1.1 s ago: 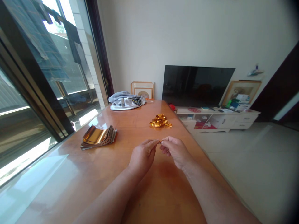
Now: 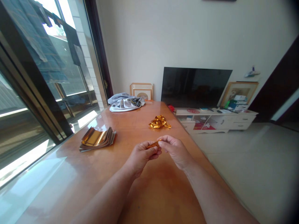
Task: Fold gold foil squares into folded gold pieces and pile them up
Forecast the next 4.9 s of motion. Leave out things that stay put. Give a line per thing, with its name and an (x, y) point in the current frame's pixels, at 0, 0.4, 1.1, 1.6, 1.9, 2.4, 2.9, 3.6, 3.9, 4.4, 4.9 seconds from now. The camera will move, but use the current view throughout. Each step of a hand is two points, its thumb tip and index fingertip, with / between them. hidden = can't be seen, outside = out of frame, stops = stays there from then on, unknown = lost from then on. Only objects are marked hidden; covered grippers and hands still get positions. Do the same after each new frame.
folded gold foil piece: (155, 144) (155, 144) (156, 146) (157, 147) (158, 146) (158, 152) (157, 148) (157, 147) (155, 144) stops
left hand: (160, 148)/(160, 146) (159, 148)/(160, 146) (161, 149)/(161, 148) (161, 150)/(161, 150) (160, 149)/(161, 150) (158, 145)/(163, 149) (162, 152)/(163, 151) (158, 148)/(156, 143) (155, 144)/(154, 137) stops
right hand: (160, 143)/(159, 143) (162, 142)/(159, 143) (162, 141)/(162, 145) (161, 141)/(161, 146) (163, 138)/(161, 146) (163, 139)/(164, 145) (165, 137)/(167, 144) (165, 136)/(162, 144) (162, 139)/(158, 145) (160, 143)/(159, 146) (161, 142)/(160, 141)

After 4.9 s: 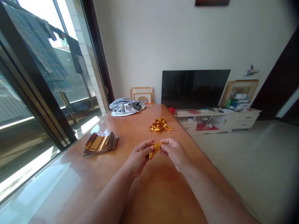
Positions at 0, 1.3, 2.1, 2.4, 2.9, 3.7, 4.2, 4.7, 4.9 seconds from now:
folded gold foil piece: (155, 149) (155, 143) (154, 144) (154, 144) (154, 144) (153, 145) (152, 146) stops
left hand: (154, 147)/(155, 142) (150, 147)/(148, 141) (150, 147)/(151, 141) (149, 148)/(151, 141) (149, 148)/(151, 141) (149, 150)/(151, 142) stops
right hand: (161, 145)/(160, 143) (161, 145)/(162, 144) (159, 148)/(155, 142) (159, 149)/(155, 141) (160, 148)/(155, 142) (160, 148)/(160, 150) (160, 151)/(158, 152) stops

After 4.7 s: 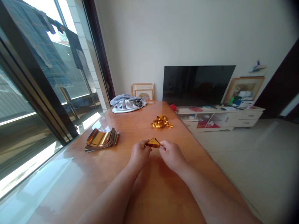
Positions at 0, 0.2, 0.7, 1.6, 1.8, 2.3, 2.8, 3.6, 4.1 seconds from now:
left hand: (149, 148)/(152, 140) (149, 148)/(151, 140) (149, 149)/(152, 141) (149, 149)/(152, 146) (148, 149)/(153, 147) (150, 149)/(153, 145) (150, 148)/(154, 146) (151, 148)/(154, 145) (150, 143)/(153, 140)
right hand: (162, 148)/(159, 148) (162, 148)/(158, 148) (162, 149)/(160, 151) (164, 147)/(163, 150) (164, 146)/(163, 150) (163, 145)/(161, 144) (162, 143)/(160, 140) (161, 145)/(161, 135) (164, 138)/(159, 143)

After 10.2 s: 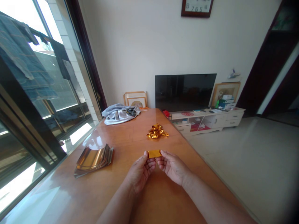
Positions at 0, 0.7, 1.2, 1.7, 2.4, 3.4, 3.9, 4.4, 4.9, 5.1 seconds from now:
folded gold foil piece: (154, 154) (151, 152) (150, 155) (152, 156) (146, 157) (144, 158) (143, 159) (144, 159) (146, 159) (149, 155)
left hand: (147, 153)/(153, 156) (142, 152)/(147, 157) (141, 153)/(146, 158) (144, 155)/(149, 159) (143, 155)/(151, 158) (138, 151)/(148, 159) (138, 151)/(146, 160) (138, 150)/(146, 160) (138, 152)/(148, 156) (136, 152)/(144, 155)
right hand: (162, 152)/(160, 154) (163, 150)/(160, 154) (159, 154)/(159, 152) (159, 153)/(160, 155) (152, 158)/(154, 159) (152, 158)/(153, 159) (151, 159)/(152, 160) (151, 159)/(152, 161) (155, 157)/(155, 160) (157, 155)/(158, 157)

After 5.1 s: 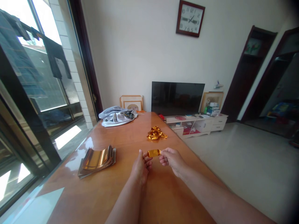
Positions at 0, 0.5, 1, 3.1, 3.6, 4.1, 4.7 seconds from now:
folded gold foil piece: (154, 153) (163, 141) (162, 138) hidden hidden hidden hidden
right hand: (162, 152)/(162, 154) (168, 142)/(170, 142) (166, 140)/(167, 139) (167, 151)/(168, 158) stops

